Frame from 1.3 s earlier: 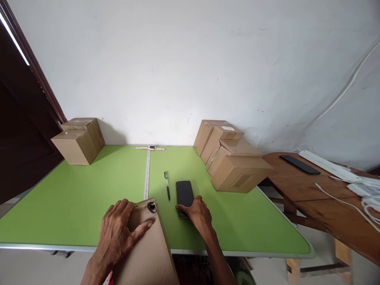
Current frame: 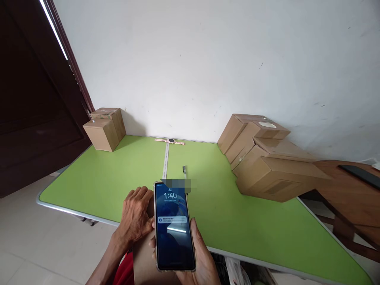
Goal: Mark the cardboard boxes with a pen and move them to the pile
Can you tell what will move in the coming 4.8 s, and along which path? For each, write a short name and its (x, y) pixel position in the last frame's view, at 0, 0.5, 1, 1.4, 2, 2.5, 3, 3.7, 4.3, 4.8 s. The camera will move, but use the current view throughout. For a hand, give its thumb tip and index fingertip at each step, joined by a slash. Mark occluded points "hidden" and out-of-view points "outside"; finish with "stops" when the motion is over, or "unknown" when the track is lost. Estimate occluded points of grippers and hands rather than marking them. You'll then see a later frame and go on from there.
smartphone: (174, 226) (205, 200) (208, 190) (207, 191) (208, 188) stops
cardboard box with a corner hole: (148, 249) (159, 238) (161, 234) (159, 240) (158, 233) (138, 217) (106, 189) (94, 156) (96, 145) (96, 145)
left hand: (163, 209)/(152, 210) (166, 208)/(153, 203) (165, 207)/(156, 197) (163, 205)/(154, 192) (140, 206)/(137, 184) (104, 213)/(116, 187) (69, 168)/(99, 171) (91, 165)/(84, 165) (95, 156)/(84, 156) (157, 164)/(149, 156)
right hand: (192, 216)/(162, 217) (220, 198)/(202, 198) (213, 184)/(213, 188) (210, 189)/(211, 195) (181, 210)/(172, 197) (174, 219)/(156, 204) (128, 175)/(134, 197) (104, 172)/(109, 157) (129, 174)/(131, 167) (352, 203)/(356, 197)

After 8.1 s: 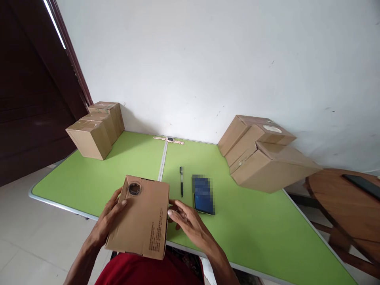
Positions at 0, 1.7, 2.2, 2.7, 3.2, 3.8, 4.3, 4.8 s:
black and clear pen: (182, 181) (179, 198) (194, 196) (222, 160) (182, 170) stops
smartphone: (203, 195) (203, 195) (203, 195) (203, 195) (203, 195) (203, 194) (212, 206) (152, 200)
printed cardboard box with a round hole: (139, 216) (170, 203) (169, 206) (163, 204) (158, 208) (161, 208) (166, 205) (178, 208)
left hand: (126, 197)/(126, 188) (155, 195)/(157, 179) (156, 196)/(158, 180) (150, 192)/(151, 182) (143, 197)/(145, 186) (144, 198)/(145, 186) (149, 195)/(151, 181) (152, 197)/(160, 182)
right hand: (170, 208)/(166, 200) (165, 194)/(163, 188) (178, 189)/(178, 191) (210, 157)/(198, 164) (176, 176)/(180, 175) (193, 197)/(204, 195) (218, 204)/(211, 195) (173, 191)/(155, 191)

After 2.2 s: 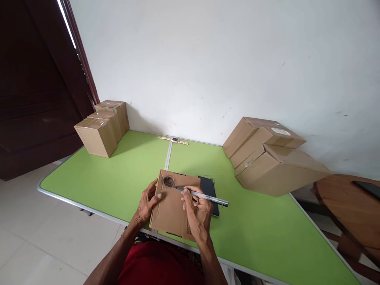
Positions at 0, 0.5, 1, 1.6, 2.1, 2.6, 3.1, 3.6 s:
black and clear pen: (202, 196) (231, 161) (188, 170) (190, 171) stops
smartphone: (209, 193) (209, 193) (209, 193) (210, 194) (226, 203) (167, 195) (175, 198) (225, 188)
printed cardboard box with a round hole: (175, 205) (171, 203) (166, 207) (167, 207) (170, 205) (182, 208) (181, 207) (177, 208)
left hand: (162, 194)/(163, 179) (156, 190)/(157, 181) (150, 195)/(150, 185) (150, 195)/(151, 184) (155, 193)/(157, 180) (158, 195)/(166, 181) (162, 195)/(165, 180) (164, 192)/(165, 180)
right hand: (185, 188)/(184, 191) (218, 158)/(205, 165) (181, 176)/(185, 175) (198, 198)/(210, 196) (226, 205)/(218, 196) (180, 189)/(162, 189) (190, 194)/(167, 195) (234, 185)/(229, 184)

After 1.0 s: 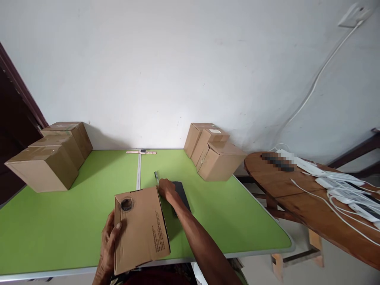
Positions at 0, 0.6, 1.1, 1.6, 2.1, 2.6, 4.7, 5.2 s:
smartphone: (181, 196) (178, 198) (187, 204) (136, 218) (144, 218) (190, 187) hidden hidden
printed cardboard box with a round hole: (141, 229) (142, 228) (147, 223) (158, 222) (156, 221) (153, 224) (25, 229) (31, 191)
left hand: (122, 222)/(123, 209) (122, 222)/(123, 208) (128, 217)/(129, 201) (130, 219)/(139, 200) (134, 217)/(137, 198) (136, 213)/(138, 198) outside/(6, 229) (16, 187)/(17, 191)
right hand: (154, 188)/(158, 186) (172, 205)/(182, 200) (190, 205)/(184, 198) (151, 205)/(134, 211) (160, 206)/(140, 215) (197, 183)/(193, 182) (60, 202)/(59, 201) (40, 188)/(43, 187)

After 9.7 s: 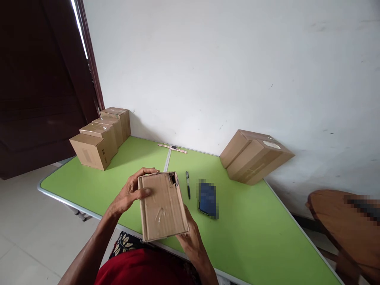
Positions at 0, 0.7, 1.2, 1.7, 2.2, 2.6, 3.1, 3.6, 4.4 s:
black and clear pen: (188, 184) (188, 184) (188, 184) (189, 183) (215, 191) (208, 198) (226, 176) (183, 182) (184, 187)
taped cardboard box with a torn corner: (163, 207) (151, 227) (154, 224) (151, 214) (156, 214) (158, 218) (159, 219) (159, 220) (160, 222)
left hand: (151, 191)/(156, 173) (157, 199)/(154, 195) (158, 197)/(155, 195) (148, 185)/(151, 181) (152, 182)/(161, 181) (154, 187)/(164, 185) (154, 186)/(162, 186) (152, 188)/(158, 183) (152, 189)/(158, 186)
right hand: (172, 222)/(172, 200) (171, 212)/(166, 204) (184, 196)/(176, 200) (184, 188)/(188, 188) (191, 184)/(189, 183) (179, 191)/(177, 191) (200, 175)/(192, 177) (178, 189)/(182, 188) (199, 207)/(202, 207)

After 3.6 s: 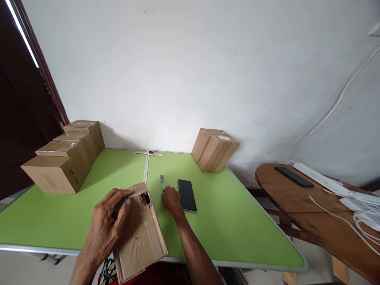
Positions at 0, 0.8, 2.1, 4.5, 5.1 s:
smartphone: (187, 196) (185, 203) (165, 245) (190, 205) (190, 205)
taped cardboard box with a torn corner: (139, 234) (140, 235) (133, 240) (130, 230) (34, 214)
left hand: (129, 201)/(136, 195) (129, 202)/(136, 198) (129, 202)/(138, 199) (84, 226)/(106, 192) (51, 225)/outside
right hand: (160, 194)/(163, 192) (179, 206)/(183, 206) (193, 217)/(157, 229) (162, 209)/(150, 210) (53, 205)/(52, 191)

